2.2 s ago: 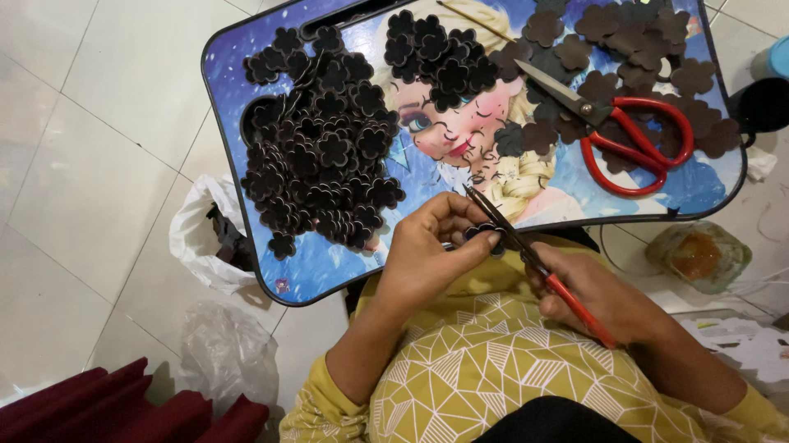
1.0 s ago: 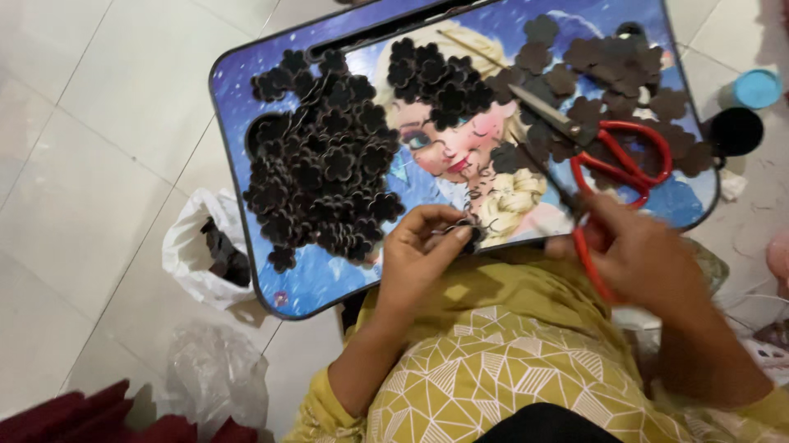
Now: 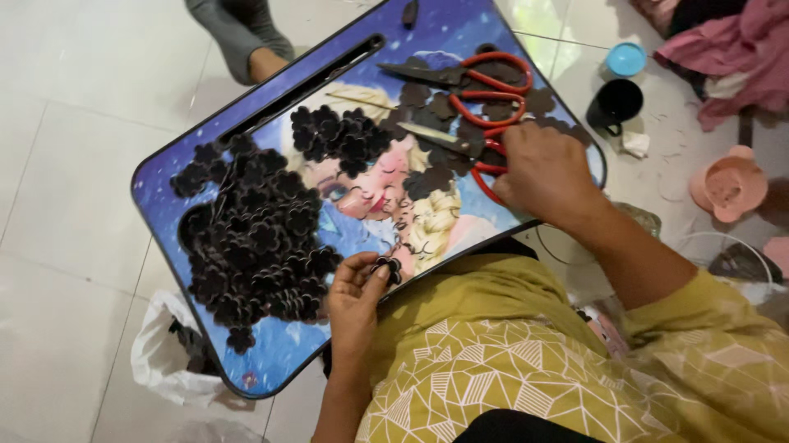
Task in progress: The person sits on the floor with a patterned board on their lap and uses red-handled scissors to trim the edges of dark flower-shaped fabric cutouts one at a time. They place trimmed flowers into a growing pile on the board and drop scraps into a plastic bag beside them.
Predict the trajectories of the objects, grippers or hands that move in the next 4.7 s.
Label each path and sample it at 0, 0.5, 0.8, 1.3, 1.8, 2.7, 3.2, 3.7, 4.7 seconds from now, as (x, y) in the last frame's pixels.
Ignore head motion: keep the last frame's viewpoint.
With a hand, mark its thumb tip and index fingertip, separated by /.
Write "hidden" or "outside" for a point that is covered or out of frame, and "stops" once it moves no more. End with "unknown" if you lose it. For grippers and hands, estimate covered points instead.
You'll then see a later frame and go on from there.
red-handled scissors with silver blades: (477, 151) (500, 149) (502, 252) (480, 291) (479, 288) (474, 287) (475, 289) (476, 287) (468, 283)
black flower-shaped fabric cutout: (387, 271) (415, 254) (428, 255) (441, 264) (444, 265) (440, 266) (440, 268) (438, 268) (411, 256)
left hand: (384, 269)/(376, 255) (409, 256)/(401, 241) (419, 258)/(413, 238) (436, 266)/(419, 244) (442, 268)/(427, 250) (436, 266)/(419, 241) (437, 266)/(417, 255) (435, 267)/(417, 257) (420, 257)/(394, 221)
right hand: (507, 177)/(518, 149) (500, 187)/(534, 146) (518, 289)/(491, 254) (498, 319)/(487, 304) (501, 311)/(497, 303) (496, 316)/(482, 298) (496, 318)/(485, 299) (497, 316)/(502, 303) (488, 313)/(478, 295)

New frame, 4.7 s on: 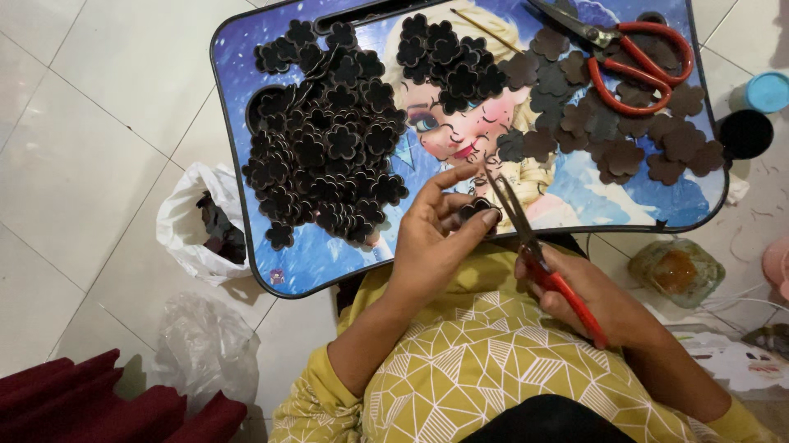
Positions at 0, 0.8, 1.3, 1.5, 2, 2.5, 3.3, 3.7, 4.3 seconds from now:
black flower-shaped fabric cutout: (480, 215) (490, 226) (489, 228) (487, 228) (478, 220) (475, 211) (496, 224) (512, 225) (508, 226)
left hand: (490, 219)/(474, 174) (501, 237)/(479, 174) (500, 238)/(479, 173) (498, 241)/(479, 174) (488, 229)/(473, 175) (475, 211)/(473, 190) (497, 217)/(489, 195) (510, 219)/(500, 205) (510, 221)/(497, 202)
right hand: (541, 298)/(523, 278) (534, 308)/(535, 276) (540, 306)/(535, 283) (543, 309)/(541, 288) (551, 303)/(530, 278) (542, 291)/(519, 271) (535, 294)/(509, 258) (547, 288)/(517, 256) (549, 288)/(522, 265)

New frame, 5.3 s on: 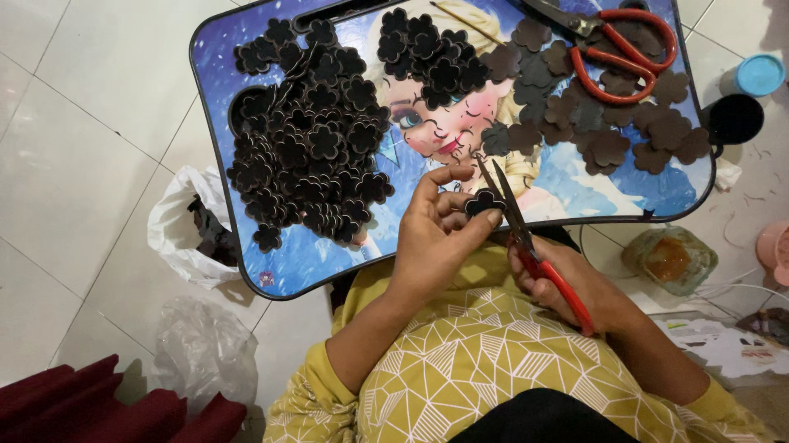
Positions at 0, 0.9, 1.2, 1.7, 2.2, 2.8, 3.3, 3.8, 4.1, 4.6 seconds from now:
left hand: (493, 219)/(469, 174) (502, 222)/(482, 182) (501, 221)/(481, 183) (504, 220)/(486, 180) (495, 221)/(476, 179) (483, 217)/(463, 181) (478, 216)/(460, 182) (484, 206)/(466, 175) (493, 209)/(481, 182) (498, 214)/(488, 199)
right hand: (535, 283)/(515, 270) (537, 287)/(505, 252) (537, 288)/(507, 250) (536, 280)/(507, 252) (537, 283)/(525, 273) (540, 288)/(530, 282) (542, 289)/(538, 287) (534, 283)/(515, 275) (549, 282)/(501, 261) (549, 286)/(503, 264)

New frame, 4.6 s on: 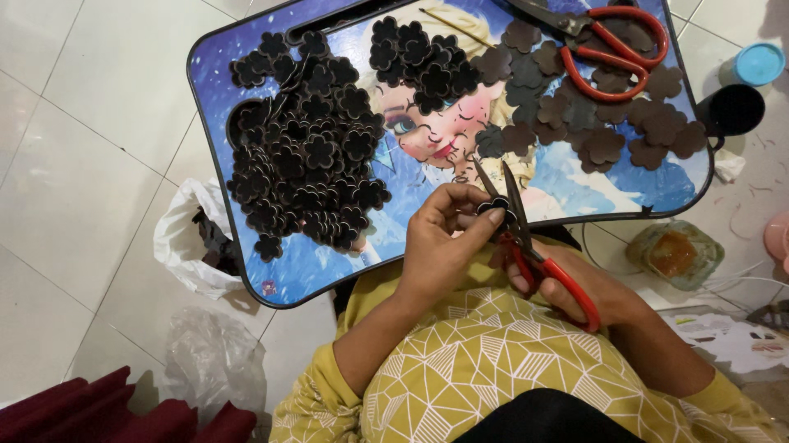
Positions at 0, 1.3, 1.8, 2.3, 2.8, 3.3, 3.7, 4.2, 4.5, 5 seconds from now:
red-handled scissors with silver blades: (530, 251) (619, 201) (612, 170) (544, 245) (534, 253) stops
black flower-shaped fabric cutout: (496, 214) (508, 227) (507, 206) (489, 214) (497, 218) (496, 218) (497, 217) (494, 217) (490, 216) (483, 211)
left hand: (497, 215)/(486, 201) (507, 228)/(499, 213) (492, 216)/(491, 197) (492, 216)/(492, 197) (502, 221)/(489, 188) (500, 220)/(486, 186) (501, 219)/(488, 188) (499, 220)/(485, 189) (497, 220)/(481, 184) (490, 219)/(472, 180)
right hand: (550, 286)/(504, 265) (535, 241)/(557, 215) (536, 209)/(550, 195) (540, 283)/(517, 256) (533, 283)/(507, 253) (537, 280)/(515, 264) (536, 283)/(512, 263) (540, 282)/(521, 268) (543, 284)/(528, 275) (543, 286)/(536, 280)

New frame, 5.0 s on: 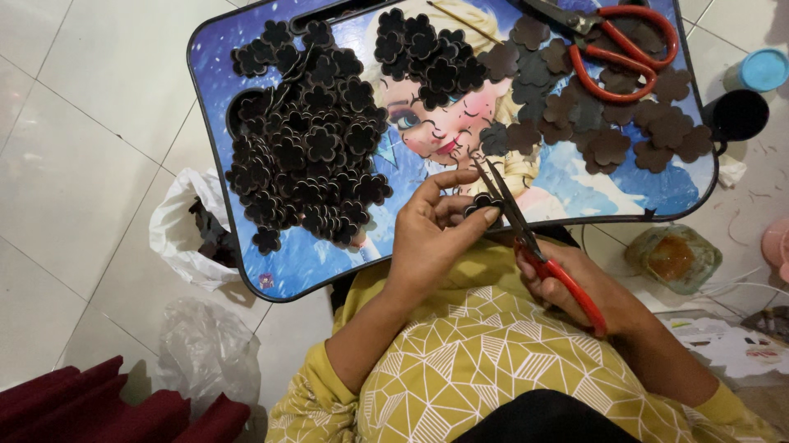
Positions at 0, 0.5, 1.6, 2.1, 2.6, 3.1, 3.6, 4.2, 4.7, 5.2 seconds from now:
black flower-shaped fabric cutout: (483, 209) (479, 208) (481, 197) (488, 207) (486, 209) (484, 208) (496, 212) (501, 221) stops
left hand: (490, 217)/(473, 178) (483, 209)/(467, 174) (478, 206)/(458, 165) (490, 216)/(471, 171) (487, 217)/(471, 171) (483, 212)/(467, 167) (494, 217)/(478, 181) (499, 223)/(492, 210) (506, 225)/(498, 217) (505, 221)/(499, 210)
right hand: (542, 286)/(534, 280) (546, 286)/(538, 284) (539, 286)/(526, 280) (541, 293)/(515, 276) (547, 291)/(527, 283) (546, 292)/(539, 287) (543, 288)/(511, 269) (552, 293)/(501, 264) (548, 289)/(510, 266) (548, 290)/(504, 254)

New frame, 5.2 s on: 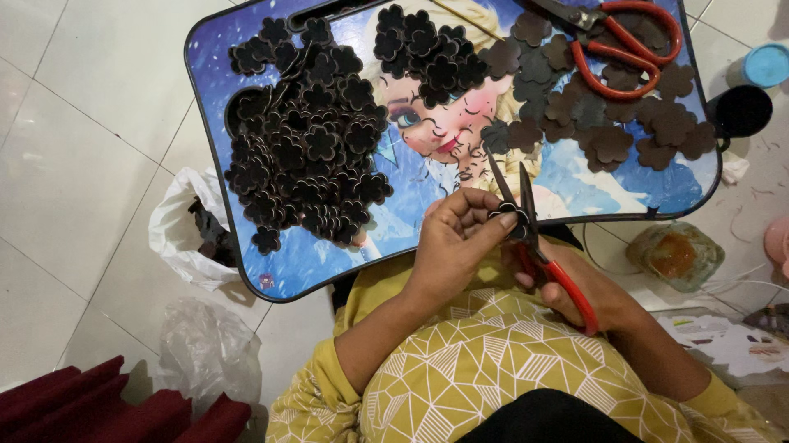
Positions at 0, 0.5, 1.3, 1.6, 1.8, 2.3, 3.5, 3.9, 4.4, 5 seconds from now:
black flower-shaped fabric cutout: (508, 219) (508, 219) (506, 216) (504, 216) (505, 220) (503, 222) (490, 218) (486, 207) (480, 200) (471, 197)
left hand: (507, 220)/(501, 209) (507, 220)/(502, 209) (508, 217)/(502, 207) (501, 212)/(503, 202) (502, 214)/(503, 211) (501, 217)/(500, 215) (491, 214)/(487, 202) (483, 207)/(475, 185) (475, 205)/(467, 177) (474, 203)/(458, 165)
right hand: (550, 290)/(505, 253) (548, 286)/(517, 268) (548, 283)/(526, 271) (551, 285)/(517, 259) (544, 291)/(513, 254) (544, 294)/(519, 260) (549, 294)/(540, 282) (547, 277)/(542, 269) (538, 273)/(536, 269) (526, 283)/(533, 271)

